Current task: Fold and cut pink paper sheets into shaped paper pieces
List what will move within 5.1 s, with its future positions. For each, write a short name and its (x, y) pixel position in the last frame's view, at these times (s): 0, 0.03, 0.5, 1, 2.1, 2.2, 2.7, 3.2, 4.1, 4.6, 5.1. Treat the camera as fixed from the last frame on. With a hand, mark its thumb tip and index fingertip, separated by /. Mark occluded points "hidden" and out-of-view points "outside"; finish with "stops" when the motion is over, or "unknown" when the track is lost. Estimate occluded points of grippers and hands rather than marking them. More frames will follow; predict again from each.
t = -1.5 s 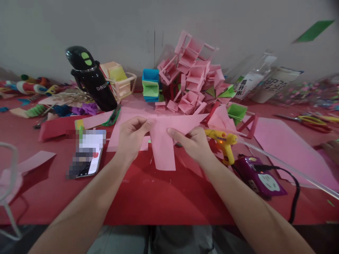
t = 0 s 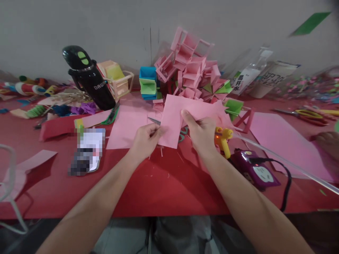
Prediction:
large pink paper sheet: (179, 116) (179, 116) (180, 114) (179, 109) (167, 162) (162, 160) (151, 139) (157, 150) (159, 141) (164, 120) (151, 131)
left hand: (168, 129)/(162, 138) (169, 130)/(164, 137) (169, 133)/(165, 140) (158, 120)/(157, 125) (162, 137)/(162, 142) (157, 134)/(158, 138) (139, 121)/(139, 124) (157, 131)/(157, 132) (145, 133)/(142, 134) (147, 129)/(148, 126) (147, 132)/(155, 108)
right hand: (182, 111)/(191, 128) (183, 111)/(191, 128) (187, 110)/(191, 127) (183, 113)/(178, 117) (165, 142)/(167, 146) (166, 141)/(168, 146) (169, 129)/(167, 130) (163, 135)/(161, 139) (174, 130)/(172, 134) (185, 114)/(183, 119) (165, 125)/(168, 132)

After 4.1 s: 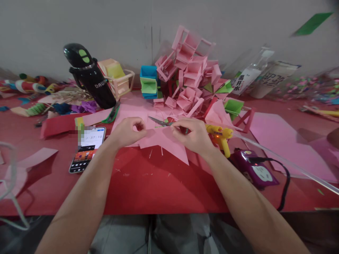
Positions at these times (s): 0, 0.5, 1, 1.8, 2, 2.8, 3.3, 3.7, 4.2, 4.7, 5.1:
large pink paper sheet: (160, 140) (165, 119) (152, 130) (146, 152) (147, 154) (145, 155) (144, 156) (145, 156) (145, 156) (147, 149) (147, 149)
left hand: (146, 131)/(143, 133) (148, 128)/(149, 125) (148, 131)/(156, 107) (145, 146)/(151, 139) (153, 137)/(158, 134) (153, 137)/(157, 136) (152, 138)/(158, 133) (151, 138)/(158, 135) (150, 139)/(158, 136) (151, 137)/(155, 129) (156, 138)/(157, 138)
right hand: (175, 129)/(173, 133) (186, 114)/(184, 118) (166, 124)/(169, 131) (165, 139)/(164, 131) (167, 134)/(165, 134) (166, 136)/(166, 133) (168, 136)/(165, 133) (168, 136)/(165, 134) (164, 134)/(169, 130) (168, 129)/(171, 129) (171, 138)/(172, 134)

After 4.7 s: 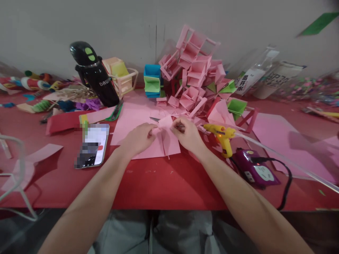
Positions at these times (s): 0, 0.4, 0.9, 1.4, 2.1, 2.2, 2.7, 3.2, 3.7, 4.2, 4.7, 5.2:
large pink paper sheet: (149, 147) (150, 147) (149, 145) (148, 141) (147, 140) (147, 141) (146, 141) (144, 140) (145, 129) (156, 124) (155, 119) (162, 124)
small pink paper rectangle: hidden hidden (168, 136) (167, 134) (167, 134) (168, 134) (170, 133) (172, 117) (171, 110) stops
left hand: (153, 135)/(158, 128) (159, 137)/(160, 136) (156, 135)/(156, 137) (157, 136)/(158, 137) (157, 140)/(155, 141) (157, 140)/(154, 141) (157, 140)/(155, 140) (152, 138)/(144, 130) (144, 122)/(136, 127) (159, 125)/(151, 109) (150, 122)/(146, 109) (157, 128)/(155, 125)
right hand: (171, 128)/(173, 128) (173, 137)/(174, 133) (170, 138)/(173, 135) (170, 137)/(172, 137) (171, 145)/(174, 140) (173, 145)/(175, 141) (173, 144)/(178, 140) (176, 126)/(178, 107) (181, 123)/(178, 115) (168, 126)/(173, 132) (171, 126)/(183, 132) (174, 127)/(171, 126)

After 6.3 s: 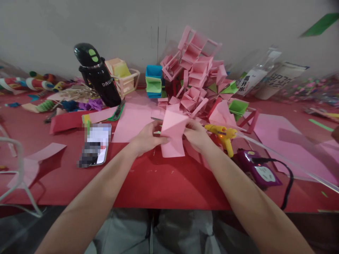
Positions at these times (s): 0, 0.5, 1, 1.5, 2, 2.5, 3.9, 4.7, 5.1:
large pink paper sheet: (173, 133) (171, 136) (168, 138) (168, 142) (169, 143) (167, 144) (166, 142) (177, 132) (178, 130)
left hand: (172, 140)/(170, 125) (173, 136)/(170, 125) (170, 129)/(166, 125) (170, 128)/(165, 124) (170, 127)/(166, 124) (169, 125)/(166, 122) (160, 115)/(157, 125) (174, 132)/(166, 135) (170, 131)/(169, 135)
right hand: (172, 125)/(172, 128) (167, 127)/(170, 129) (173, 121)/(173, 129) (169, 125)/(173, 131) (171, 122)/(177, 131) (171, 122)/(178, 132) (171, 121)/(178, 132) (184, 112)/(187, 123) (188, 111)/(189, 120)

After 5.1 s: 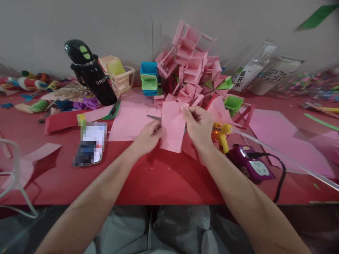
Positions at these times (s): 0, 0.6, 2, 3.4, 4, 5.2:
large pink paper sheet: (173, 127) (174, 121) (167, 123) (160, 133) (162, 132) (164, 143)
left hand: (165, 128)/(164, 132) (165, 127)/(160, 136) (163, 124)/(159, 130) (160, 124)/(156, 115) (158, 118)/(157, 120) (162, 129)/(164, 129)
right hand: (183, 107)/(183, 117) (187, 103)/(186, 112) (174, 113)/(168, 113) (161, 128)/(160, 120) (163, 125)/(163, 122) (161, 125)/(163, 128)

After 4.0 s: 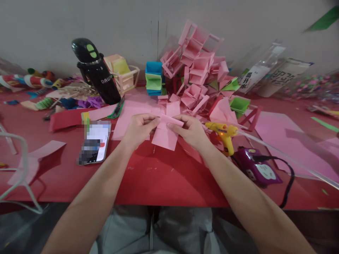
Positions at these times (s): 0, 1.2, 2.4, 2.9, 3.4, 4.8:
large pink paper sheet: (167, 133) (169, 143) (171, 139) (167, 137) (164, 135) (169, 132)
left hand: (163, 119)/(162, 121) (168, 130)/(169, 129) unknown
right hand: (168, 125)/(168, 122) (167, 126)/(168, 128) (179, 142)/(174, 143) (178, 131)/(173, 131) (172, 124)/(170, 128) (174, 123)/(172, 121)

